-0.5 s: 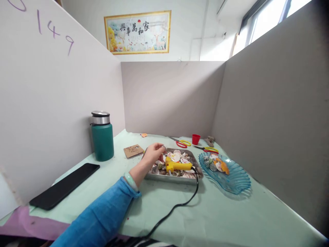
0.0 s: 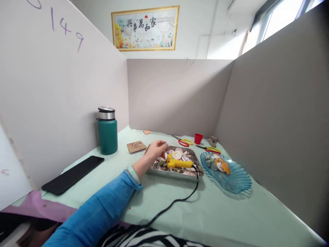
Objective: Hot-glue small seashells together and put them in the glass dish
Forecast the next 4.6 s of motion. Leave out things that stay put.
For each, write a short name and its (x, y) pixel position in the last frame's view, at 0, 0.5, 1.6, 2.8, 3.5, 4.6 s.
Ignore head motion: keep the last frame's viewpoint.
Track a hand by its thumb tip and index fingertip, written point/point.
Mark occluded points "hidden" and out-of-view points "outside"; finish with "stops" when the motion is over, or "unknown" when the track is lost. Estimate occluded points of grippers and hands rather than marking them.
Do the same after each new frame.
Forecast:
yellow hot glue gun: (176, 163) (176, 163) (182, 146) stops

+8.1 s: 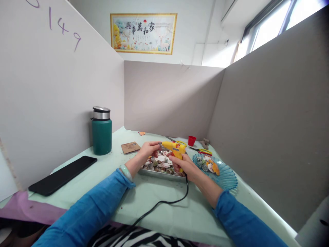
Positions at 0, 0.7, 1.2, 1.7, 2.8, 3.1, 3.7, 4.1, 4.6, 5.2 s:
yellow hot glue gun: (176, 148) (176, 148) (176, 148) (176, 148) (176, 148) (176, 148) (176, 148) (177, 149) (172, 164) (170, 164)
small seashell piece: (160, 145) (159, 143) (159, 142) (158, 141) (159, 143) (160, 144) (159, 143) (155, 139) (162, 142) (169, 149)
left hand: (162, 147)/(164, 144) (161, 145)/(162, 143) (161, 144)/(162, 143) (160, 144)/(161, 143) (161, 145)/(163, 144) (162, 146)/(163, 144) (161, 145)/(162, 144) (157, 139)/(157, 140) (163, 144)/(165, 144) (168, 149)/(168, 147)
right hand: (170, 157)/(168, 157) (170, 157)/(168, 157) (171, 157)/(168, 157) (171, 157)/(168, 157) (170, 157)/(168, 157) (171, 157)/(168, 157) (171, 157)/(169, 157) (172, 156)/(173, 155) (172, 160)/(176, 161) (173, 151)/(171, 151)

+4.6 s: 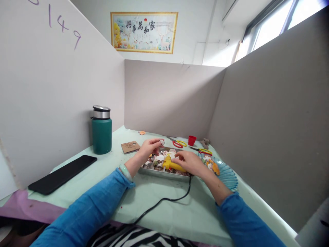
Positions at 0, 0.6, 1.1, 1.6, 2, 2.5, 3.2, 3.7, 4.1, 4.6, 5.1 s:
small seashell piece: (162, 142) (169, 149) stops
left hand: (163, 144)/(165, 143) (169, 149)/(168, 147) (169, 149)/(167, 147) (169, 149)/(167, 150) (169, 149)/(167, 151) (171, 151)/(168, 149) (171, 151)/(171, 148) (171, 153)/(172, 149) (172, 153)/(172, 147) (171, 154)/(174, 150) (171, 153)/(175, 152)
right hand: (172, 160)/(176, 160) (173, 150)/(171, 151) (172, 152)/(173, 153) (172, 154)/(173, 154) (172, 154)/(172, 150) (172, 154)/(172, 150) (174, 151)/(173, 149) (174, 152)/(171, 151) (175, 152)/(171, 152) stops

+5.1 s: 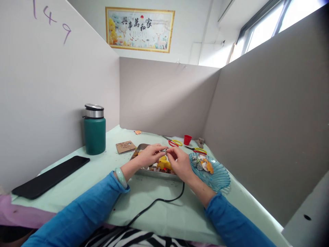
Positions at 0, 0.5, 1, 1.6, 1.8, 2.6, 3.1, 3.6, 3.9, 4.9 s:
left hand: (166, 154)/(170, 152) (166, 153)/(168, 149) (166, 153)/(166, 148) (167, 155)/(167, 151) (167, 155)/(166, 151) (166, 153)/(165, 151) (166, 152)/(165, 152) (166, 152)/(166, 151) (166, 151)/(165, 152) (163, 148)/(164, 148)

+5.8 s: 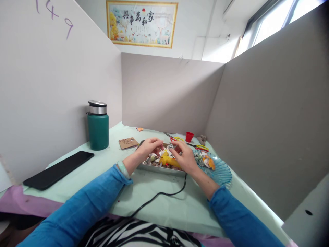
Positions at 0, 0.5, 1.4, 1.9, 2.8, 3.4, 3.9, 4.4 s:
small seashell piece: (170, 146) (168, 148) (168, 148) (195, 152) hidden hidden hidden hidden
left hand: (164, 141)/(162, 147) (168, 147)/(166, 148) (167, 148)/(165, 147) (167, 146)/(164, 147) (167, 146)/(164, 148) (166, 145)/(162, 149) (161, 143)/(160, 146) (153, 149)/(153, 150)
right hand: (172, 149)/(171, 144) (169, 152)/(168, 145) (170, 150)/(169, 147) (195, 152)/(196, 152) (195, 153)/(194, 153) (200, 129)/(197, 140) unknown

